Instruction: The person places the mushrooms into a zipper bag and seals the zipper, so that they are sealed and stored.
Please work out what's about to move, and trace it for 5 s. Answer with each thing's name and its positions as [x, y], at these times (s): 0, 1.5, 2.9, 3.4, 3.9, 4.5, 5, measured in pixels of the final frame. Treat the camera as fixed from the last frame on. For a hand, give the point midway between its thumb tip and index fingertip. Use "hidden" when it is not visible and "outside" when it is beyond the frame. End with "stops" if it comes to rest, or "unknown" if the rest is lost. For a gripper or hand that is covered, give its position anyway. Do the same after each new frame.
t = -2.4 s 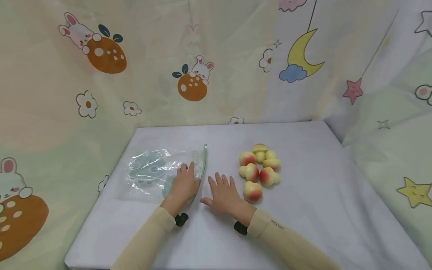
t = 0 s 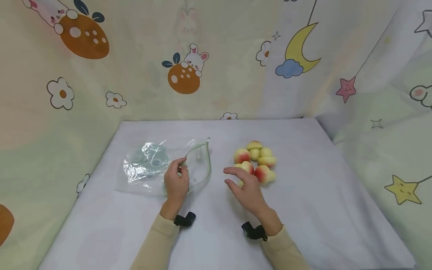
yellow and red toy mushroom: hidden [211, 174] [206, 176] [200, 177] stops
yellow and red toy mushroom: [246, 168] [246, 168] [246, 168] [246, 168] [241, 169] [236, 170] [228, 171]
left hand: [186, 164] [193, 165] [199, 169] stops
right hand: [226, 178] [210, 174] [206, 176] [211, 174] [229, 164] [236, 167] [228, 170]

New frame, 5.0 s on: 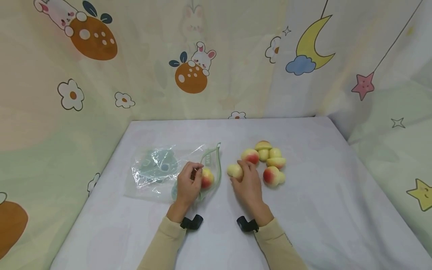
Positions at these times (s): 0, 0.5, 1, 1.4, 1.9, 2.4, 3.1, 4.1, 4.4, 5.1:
yellow and red toy mushroom: [236, 172] [221, 175] [217, 175] [215, 178] [212, 181] stops
yellow and red toy mushroom: [273, 176] [273, 176] [273, 176] [273, 176] [273, 176] [273, 176] [273, 176] [268, 178] [264, 180] [245, 178]
right hand: [236, 171] [223, 175] [217, 176] [214, 179] [211, 182] [217, 176] [256, 167] [270, 180] [266, 181] [246, 180]

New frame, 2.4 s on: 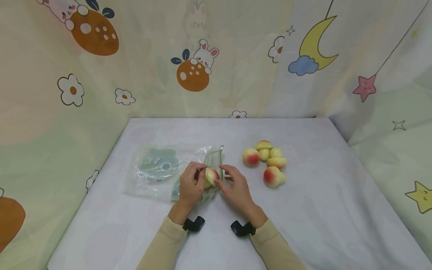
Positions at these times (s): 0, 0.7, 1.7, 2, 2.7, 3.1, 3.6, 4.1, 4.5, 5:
yellow and red toy mushroom: [273, 176] [273, 176] [270, 178] [265, 180] [246, 178] [230, 177] [215, 178] [213, 180] stops
right hand: [219, 175] [258, 167] [271, 180] [267, 181] [247, 180] [232, 180] [217, 178] [212, 183] [211, 181] [231, 168]

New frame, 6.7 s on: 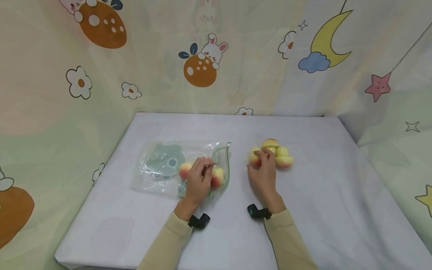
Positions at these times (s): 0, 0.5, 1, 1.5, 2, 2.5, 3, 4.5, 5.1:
yellow and red toy mushroom: [255, 157] [257, 156] [257, 159] [241, 165] [227, 173] [222, 176] [219, 179] stops
right hand: [254, 160] [258, 159] [258, 160] [242, 165] [228, 174] [222, 178] [219, 181] [294, 155] [286, 156]

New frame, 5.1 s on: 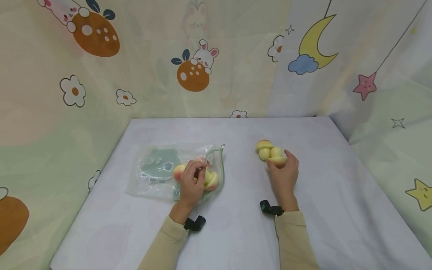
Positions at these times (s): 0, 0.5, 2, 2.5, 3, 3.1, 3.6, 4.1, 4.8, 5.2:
yellow and red toy mushroom: [277, 157] [276, 157] [234, 167] [223, 172] [218, 177] [217, 178] [214, 180] stops
right hand: [279, 156] [279, 157] [235, 169] [223, 175] [218, 180] [217, 181] [215, 182] [224, 173] [265, 153] [268, 150]

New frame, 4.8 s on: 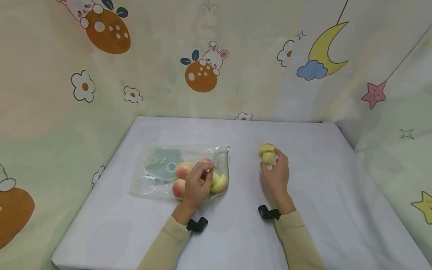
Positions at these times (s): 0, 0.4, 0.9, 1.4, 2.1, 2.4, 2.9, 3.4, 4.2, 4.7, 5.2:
yellow and red toy mushroom: [268, 153] [268, 153] [267, 152] [266, 154] [231, 159] [231, 159] [225, 156] [226, 157] [235, 167] [227, 172] [219, 176]
right hand: [270, 156] [274, 153] [272, 150] [271, 154] [260, 164] [247, 161] [233, 155] [231, 156] [242, 166] [232, 172] [221, 176]

